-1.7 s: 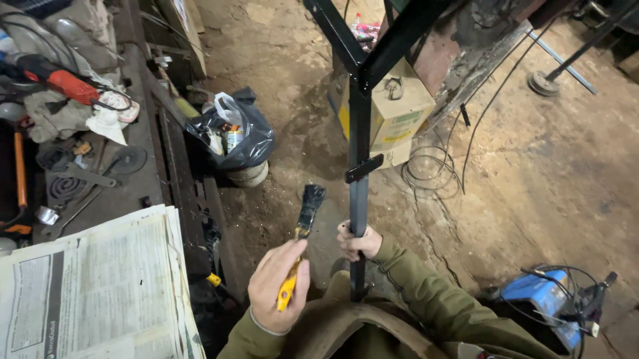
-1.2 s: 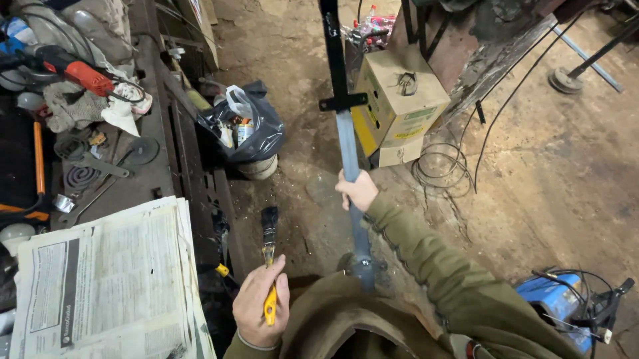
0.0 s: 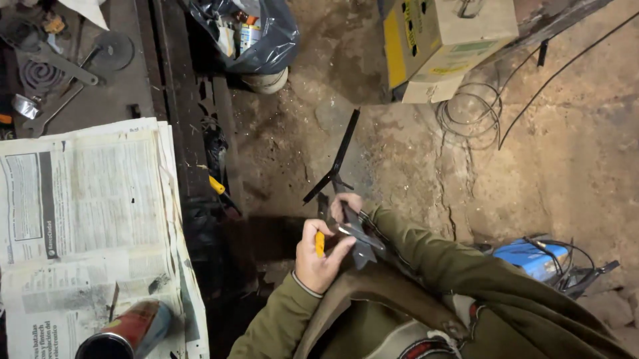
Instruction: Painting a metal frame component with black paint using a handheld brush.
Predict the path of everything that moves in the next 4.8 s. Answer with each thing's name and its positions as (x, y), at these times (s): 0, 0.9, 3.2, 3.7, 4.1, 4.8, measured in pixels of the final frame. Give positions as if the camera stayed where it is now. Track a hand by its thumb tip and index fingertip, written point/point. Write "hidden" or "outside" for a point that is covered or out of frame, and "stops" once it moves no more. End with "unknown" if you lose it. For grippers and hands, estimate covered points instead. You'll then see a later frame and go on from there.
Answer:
black Y-shaped metal frame: (339, 194) (366, 172) (373, 97) (356, 94) (350, 107) (370, 142)
yellow-handled paintbrush: (321, 229) (330, 156) outside outside outside (172, 326)
left hand: (352, 241)/(328, 232) (362, 161)/(338, 158) outside outside (135, 358)/outside unknown
right hand: (335, 197)/(336, 206) (384, 171)/(379, 205) (433, 56)/(440, 67) (406, 62)/(426, 72) (397, 75)/(416, 85) (398, 132)/(411, 139)

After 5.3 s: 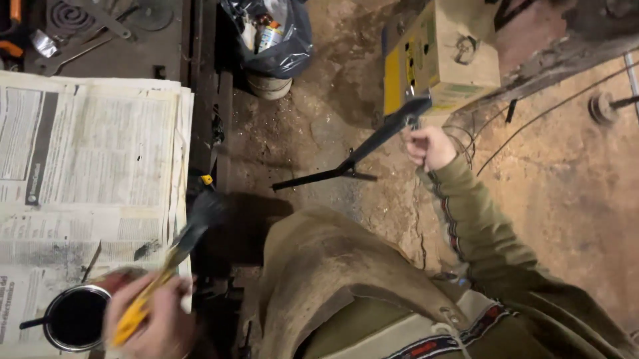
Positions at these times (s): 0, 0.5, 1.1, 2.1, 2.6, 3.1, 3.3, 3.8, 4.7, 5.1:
black Y-shaped metal frame: (371, 145) (399, 134) (408, 136) (399, 145) (405, 141) (400, 145) (404, 141) (403, 141) (382, 148) (391, 152)
yellow-handled paintbrush: (170, 264) (321, 176) (380, 145) (369, 165) (366, 156) (363, 161) (359, 159) (355, 150) (346, 156) (351, 156)
left hand: (169, 281)/(160, 273) (327, 183)/(318, 168) (397, 144)/(390, 129) (381, 164)/(377, 152) (379, 155)/(375, 145) (374, 160)/(368, 152) (374, 160)/(369, 149) (366, 150)/(365, 141) (352, 154)/(351, 147) (358, 157)/(359, 150)
right hand: (416, 133)/(418, 148) (458, 126)/(474, 132) (433, 145)/(430, 125) (406, 170)/(406, 168) (405, 168)/(395, 149) (412, 166)/(402, 143) (412, 165)/(400, 141) (410, 168)/(398, 145) (419, 164)/(434, 162) (433, 166)/(449, 163)

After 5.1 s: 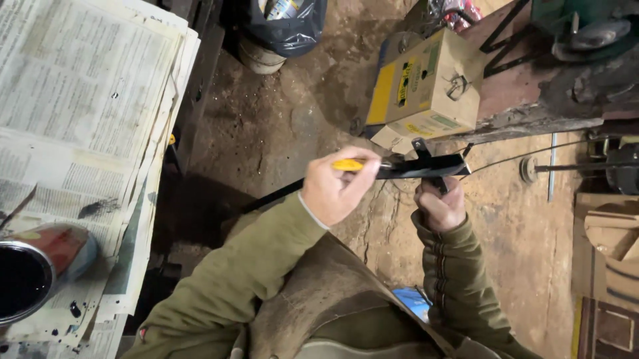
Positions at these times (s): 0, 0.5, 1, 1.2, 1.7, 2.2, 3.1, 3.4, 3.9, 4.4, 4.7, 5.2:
black Y-shaped metal frame: (389, 171) (395, 173) (390, 175) (378, 174) (383, 178) (379, 175) (372, 173) (370, 173) (368, 173) (365, 173) (366, 174) (374, 180)
yellow-handled paintbrush: (365, 165) (367, 174) (363, 167) (320, 161) (357, 181) (337, 169) (325, 170) (315, 169) (307, 168) (304, 169) (306, 172) (335, 180)
left hand: (374, 168)/(375, 161) (371, 178)/(372, 166) (369, 171)/(370, 163) (325, 158)/(328, 158) (366, 182)/(360, 172) (349, 167)/(346, 164) (333, 168)/(331, 166) (325, 167)/(324, 168) (315, 165)/(315, 169) (314, 167)/(313, 169) (317, 171)/(315, 171) (343, 181)/(337, 175)
right hand: (424, 196)/(440, 198) (443, 204)/(463, 206) (449, 207)/(460, 192) (447, 205)/(459, 194) (441, 209)/(452, 202) (449, 210)/(463, 199) (458, 209)/(469, 199) (461, 209)/(480, 204) (465, 211)/(472, 191) (466, 214)/(467, 178) (462, 212)/(467, 192) (450, 221)/(464, 215)

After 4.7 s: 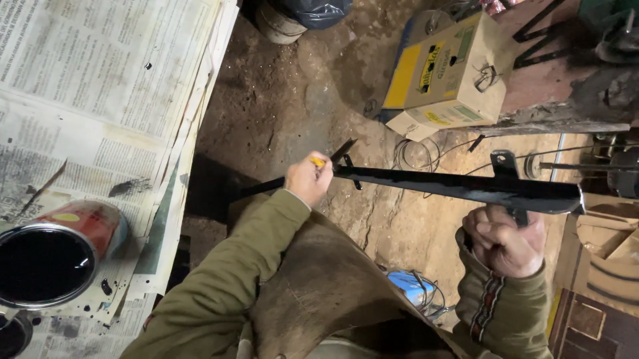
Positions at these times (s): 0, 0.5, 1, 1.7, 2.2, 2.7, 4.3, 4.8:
black Y-shaped metal frame: (391, 177) (398, 185) (463, 190) (358, 166) (391, 130) (380, 122) (378, 124) (354, 148)
yellow-handled paintbrush: (321, 164) (357, 179) (468, 210) (268, 225) outside outside (11, 272) (55, 265)
left hand: (333, 165)/(331, 164) (365, 181)/(359, 174) (482, 224)/(485, 202) (267, 232)/(271, 209) outside outside (37, 264)/outside unknown
right hand: (488, 229)/(498, 210) (473, 236)/(489, 232) (432, 224)/(436, 213) (407, 189)/(411, 194) (432, 147)/(442, 167) (437, 133)/(431, 146) (433, 136)/(438, 149) (392, 166)/(391, 171)

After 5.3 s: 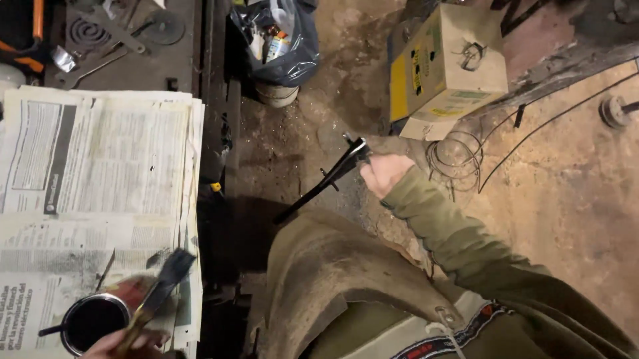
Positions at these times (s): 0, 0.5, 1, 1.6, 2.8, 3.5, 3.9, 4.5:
black Y-shaped metal frame: (337, 172) (344, 167) (349, 153) (332, 162) (347, 134) (343, 146) (341, 163) (343, 164)
yellow-handled paintbrush: (148, 309) (307, 236) (355, 192) (295, 223) (318, 206) (325, 214) (327, 223) (333, 220)
left hand: (132, 346)/(147, 322) (312, 243)/(298, 226) (372, 189)/(361, 176) (312, 205)/(305, 199) (333, 202)/(326, 194) (341, 205)/(339, 195) (339, 217)/(334, 210) (343, 213)/(340, 205)
right hand: (365, 169)/(373, 173) (370, 182)/(367, 174) (366, 185)/(360, 174) (368, 174)/(356, 163) (371, 178)/(358, 163) (370, 178)/(364, 169) (379, 181)/(367, 168) (385, 182)/(372, 170)

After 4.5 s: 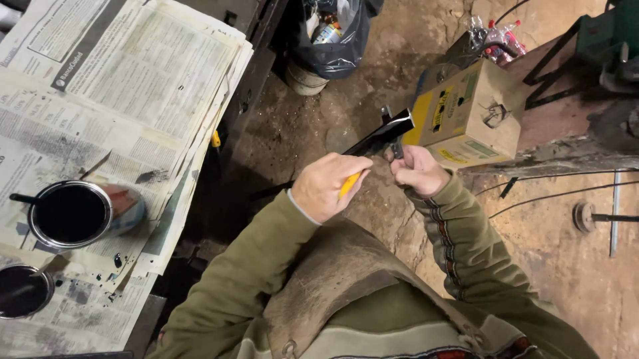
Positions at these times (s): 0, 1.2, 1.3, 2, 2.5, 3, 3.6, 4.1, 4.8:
black Y-shaped metal frame: (364, 147) (363, 146) (360, 145) (373, 143) (378, 137) (376, 140) (378, 141) stops
yellow-handled paintbrush: (352, 178) (352, 172) (351, 169) (336, 184) (362, 160) (371, 162) (361, 166) (347, 166) (340, 172)
left hand: (363, 176)/(366, 165) (359, 174)/(360, 164) (359, 173)/(359, 164) (349, 179)/(339, 177) (367, 162)/(370, 148) (371, 165)/(374, 150) (362, 168)/(365, 156) (351, 168)/(354, 158) (340, 176)/(345, 167)
right hand: (397, 176)/(389, 161) (420, 173)/(409, 153) (421, 171)/(410, 152) (461, 159)/(448, 137) (467, 156)/(453, 134) (467, 155)/(451, 134) (472, 159)/(455, 136) (475, 158)/(457, 134) (484, 157)/(465, 135)

